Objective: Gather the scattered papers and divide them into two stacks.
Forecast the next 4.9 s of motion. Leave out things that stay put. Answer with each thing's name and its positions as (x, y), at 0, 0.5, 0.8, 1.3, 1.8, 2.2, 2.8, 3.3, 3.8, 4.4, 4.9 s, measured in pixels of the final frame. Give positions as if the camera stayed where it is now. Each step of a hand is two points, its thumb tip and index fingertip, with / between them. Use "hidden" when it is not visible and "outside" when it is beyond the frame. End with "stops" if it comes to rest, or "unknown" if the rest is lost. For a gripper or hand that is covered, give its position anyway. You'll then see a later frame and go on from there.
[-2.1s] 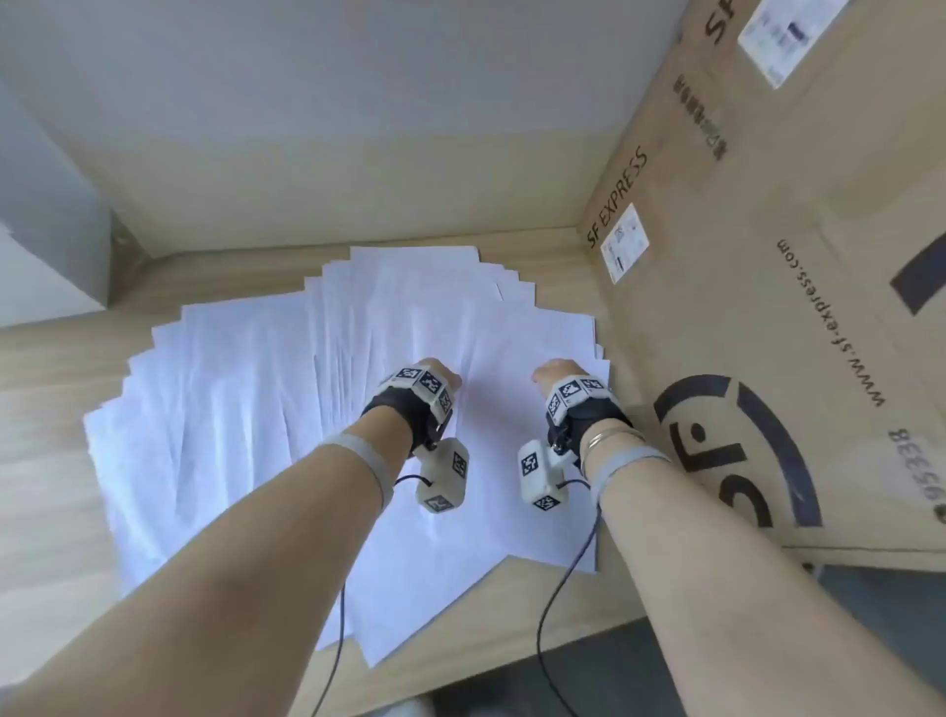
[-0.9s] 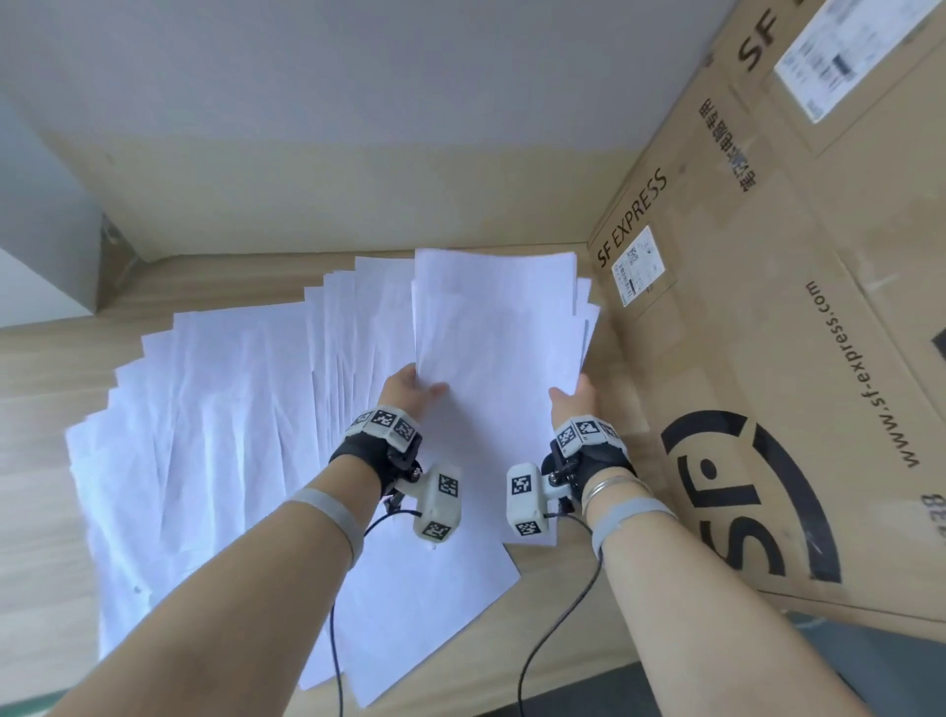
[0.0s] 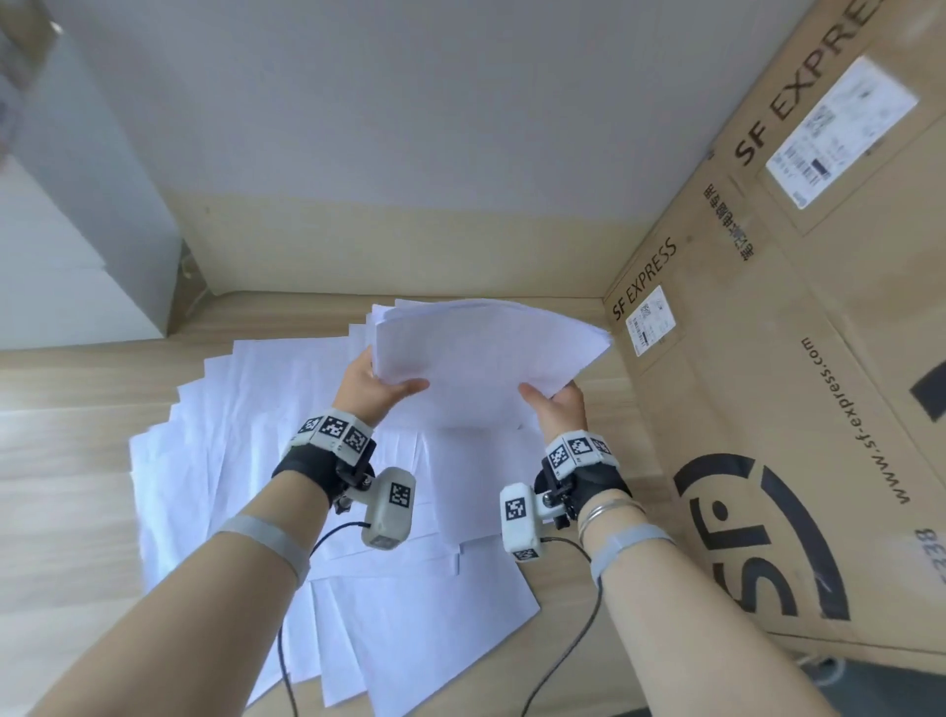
stack of white paper: (480, 362) (402, 395) (373, 426) (360, 420) (353, 426) (332, 433) (269, 420) (330, 436) (290, 435) (286, 429) (288, 436)
bunch of white sheets: hidden (517, 381) (497, 410) (486, 402) (511, 393) (472, 374) (379, 416) hidden hidden hidden hidden
bunch of white sheets: hidden hidden hidden hidden hidden hidden (431, 373) (431, 373) (420, 396) (439, 383) (420, 394)
left hand: (426, 381)/(419, 356) (350, 407)/(348, 400) (323, 438)/(320, 436) (311, 439)/(308, 437) (300, 445)/(297, 443) (299, 450)/(296, 448) (292, 458)/(289, 459) (279, 465)/(266, 463) (242, 476)/(237, 466) stops
right hand: (524, 385)/(530, 375) (506, 411)/(516, 401) (517, 454)/(557, 421) (523, 433)/(539, 427) (573, 411)/(583, 404) (538, 388)/(552, 381) (455, 416)/(457, 409) (389, 446)/(401, 417) (473, 450)/(510, 416) (533, 432)/(528, 432) (516, 454)/(509, 442)

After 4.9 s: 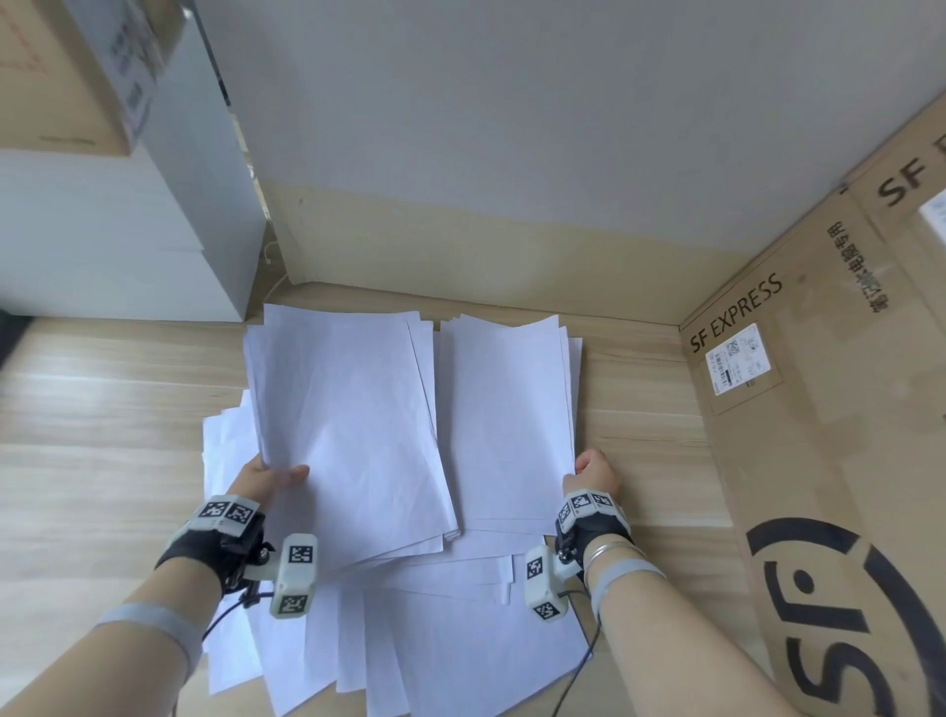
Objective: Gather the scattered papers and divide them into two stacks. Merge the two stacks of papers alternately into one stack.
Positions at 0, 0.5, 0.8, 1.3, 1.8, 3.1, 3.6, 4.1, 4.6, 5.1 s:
stack of white paper: (352, 436) (354, 439) (355, 441) (356, 440) (405, 422) (412, 373) (426, 379) (426, 364) (423, 382) (355, 430)
bunch of white sheets: (507, 421) (510, 424) (512, 426) (560, 388) hidden hidden hidden hidden hidden hidden
left hand: (305, 472)/(298, 461) (309, 476)/(300, 466) (312, 478)/(300, 467) (312, 478)/(304, 465) (327, 468)/(345, 449) (365, 329)/(375, 274) (369, 309)/(408, 288) (357, 345)/(327, 267) (365, 413)/(366, 405) (300, 463)/(297, 451)
right hand: (579, 484)/(573, 472) (541, 478)/(562, 463) (589, 481)/(574, 461) (627, 440)/(620, 431) (480, 455)/(483, 432) (486, 294)/(499, 269) (474, 325)/(474, 289) (495, 348)/(513, 328) (470, 409)/(475, 408) (488, 441)/(505, 424)

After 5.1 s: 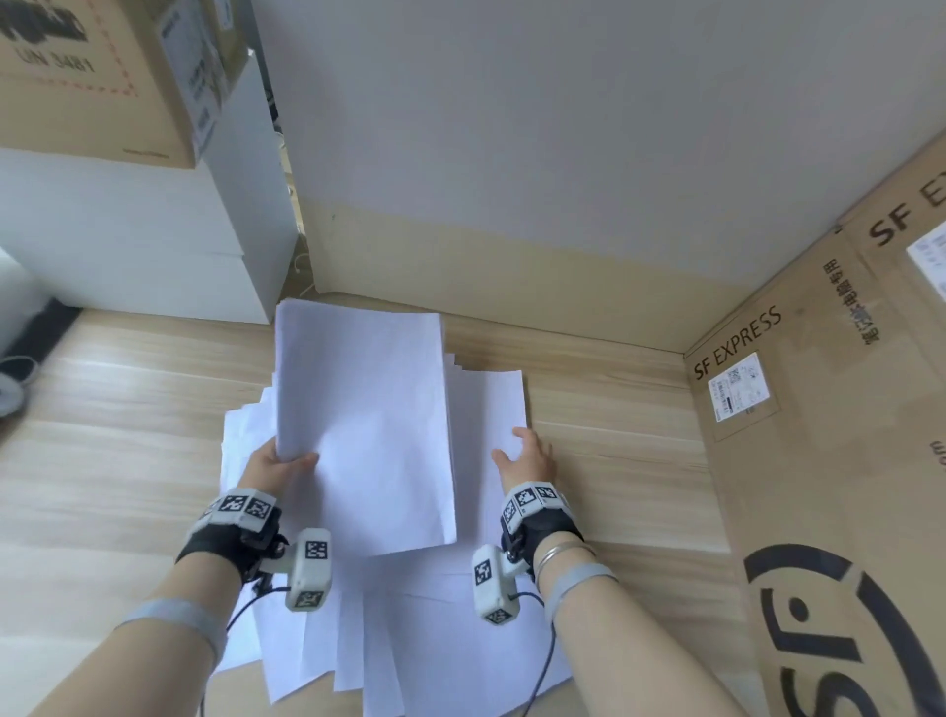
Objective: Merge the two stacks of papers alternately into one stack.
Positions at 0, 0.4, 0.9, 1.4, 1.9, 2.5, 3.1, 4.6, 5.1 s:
stack of white paper: (367, 429) (337, 455) (324, 460) (311, 450) (307, 454) (358, 453) (335, 448) (356, 450) (380, 441)
bunch of white sheets: (485, 451) (475, 462) (465, 475) (506, 400) (472, 386) hidden hidden hidden hidden
bunch of white sheets: hidden hidden hidden (447, 655) (447, 655) (447, 655) (469, 547) (522, 481) (406, 444)
left hand: (313, 456)/(311, 444) (283, 489)/(276, 476) (268, 486)/(262, 478) (256, 481)/(252, 469) (266, 482)/(263, 469) (297, 465)/(289, 464) (276, 483)/(271, 469) (297, 480)/(291, 463) (312, 483)/(317, 462)
right hand: (492, 449)/(509, 434) (514, 490)/(519, 492) (499, 506)/(508, 490) (560, 445)/(559, 442) (526, 432)/(529, 424) (416, 495)/(432, 440) (518, 520)/(530, 516) (586, 472)/(585, 469) (474, 440)/(483, 425)

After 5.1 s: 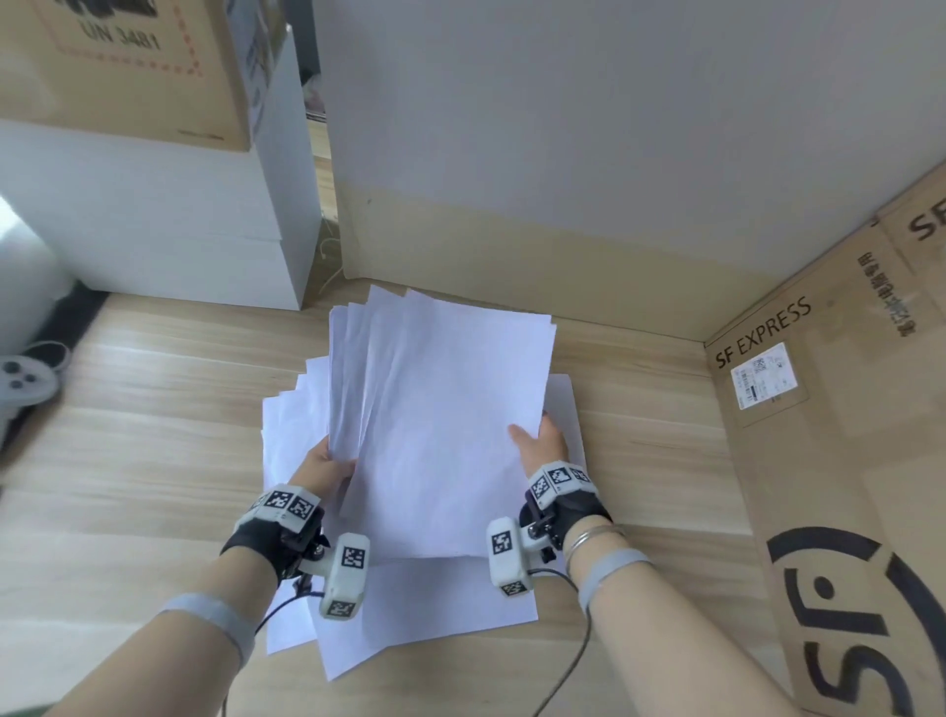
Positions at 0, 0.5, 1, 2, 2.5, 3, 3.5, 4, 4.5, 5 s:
stack of white paper: (421, 429) (432, 338) (433, 378) (343, 418) (398, 428) (410, 432) (408, 429) (403, 427) (374, 418) (378, 419)
bunch of white sheets: hidden hidden hidden (537, 469) (613, 510) (585, 518) (554, 513) (540, 502) (514, 457) (515, 459)
left hand: (357, 470)/(359, 449) (364, 401)/(357, 385) (377, 399)/(370, 381) (285, 443)/(287, 435) (344, 451)/(336, 449) (361, 456)/(351, 453) (360, 454)/(346, 452) (352, 448)/(337, 452) (320, 443)/(308, 446) (324, 447)/(315, 442)
right hand: (514, 428)/(521, 413) (503, 385)/(513, 358) (481, 402)/(492, 390) (444, 538)/(432, 468) (586, 492)/(602, 453) (632, 521)/(673, 498) (582, 502)/(614, 514) (590, 518)/(602, 491) (551, 468)/(567, 465) (574, 472)/(569, 469)

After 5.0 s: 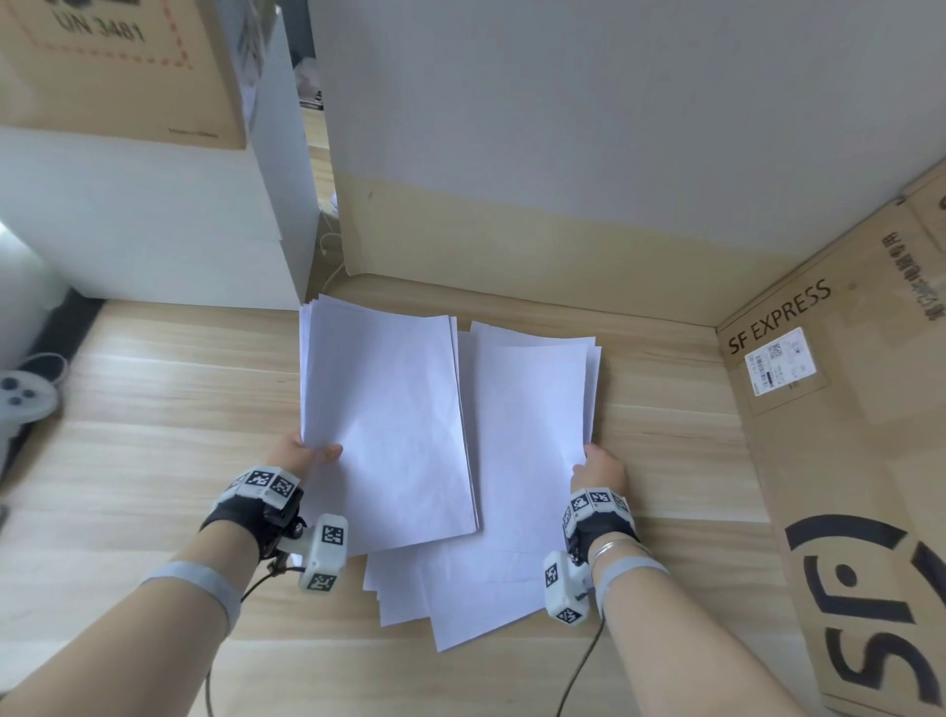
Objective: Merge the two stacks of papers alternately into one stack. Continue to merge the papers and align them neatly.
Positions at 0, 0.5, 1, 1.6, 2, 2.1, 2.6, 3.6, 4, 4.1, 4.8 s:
stack of white paper: (389, 421) (388, 418) (412, 415) (451, 322) (453, 358) (454, 355) (456, 374) (465, 366) (474, 371) (477, 369) (464, 369)
bunch of white sheets: (529, 455) (566, 414) (459, 405) hidden hidden hidden hidden hidden hidden hidden hidden
left hand: (335, 453)/(325, 448) (340, 444)/(321, 444) (362, 437)/(367, 442) (372, 369)/(366, 340) (401, 303)/(383, 247) (406, 292)/(418, 235) (444, 301)/(480, 274) (403, 311)/(401, 279) (421, 359)/(420, 331) (422, 363)/(420, 338) (425, 389)/(409, 383)
right hand: (590, 467)/(584, 464) (632, 439)/(634, 421) (533, 428)/(526, 417) (521, 378)/(526, 350) (527, 317)/(568, 274) (517, 297)/(552, 231) (483, 343)/(486, 315) (531, 344)/(549, 328) (523, 370)/(541, 351) (521, 374)/(539, 357) (510, 405)/(516, 403)

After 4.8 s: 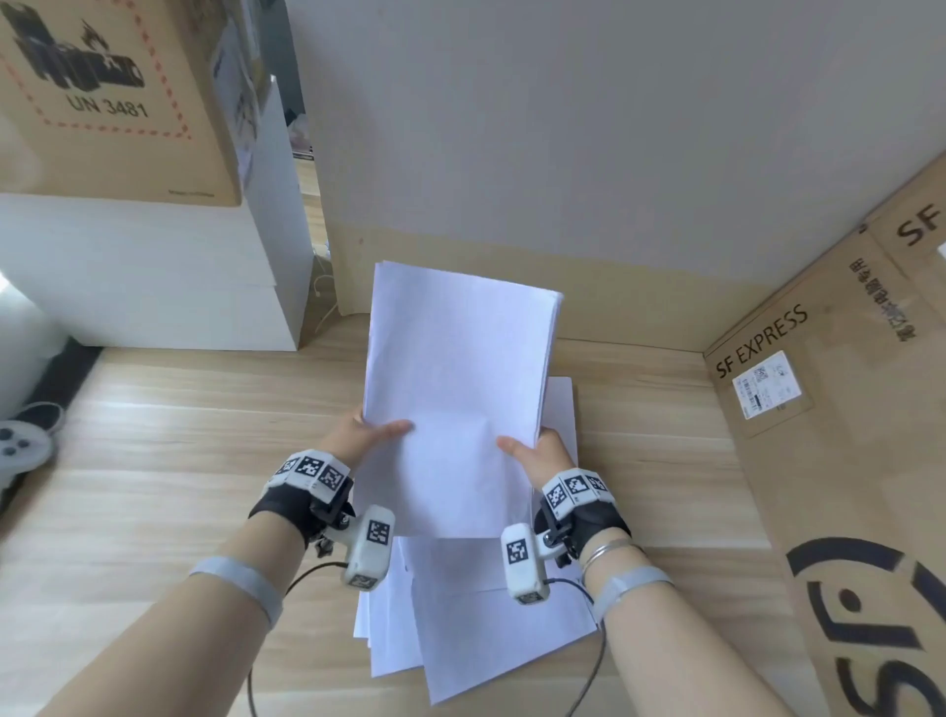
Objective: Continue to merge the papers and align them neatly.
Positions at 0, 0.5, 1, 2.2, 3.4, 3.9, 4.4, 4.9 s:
stack of white paper: (455, 402) (393, 442) (383, 441) (389, 449) (448, 450) (454, 453) (479, 365) (469, 415)
bunch of white sheets: (480, 599) (516, 509) (548, 484) (554, 500) (467, 451) hidden hidden hidden
left hand: (417, 424)/(401, 418) (348, 465)/(334, 459) (340, 464)/(320, 459) (349, 471)/(327, 466) (357, 481)/(378, 471) (386, 418)/(408, 439) (408, 398)/(403, 372) (410, 434)/(404, 407)
right hand: (502, 437)/(507, 434) (548, 503)/(576, 481) (596, 498)/(598, 494) (626, 526)/(618, 508) (530, 472)/(528, 447) (507, 463)/(530, 435) (538, 417)/(552, 386) (496, 451)/(511, 439)

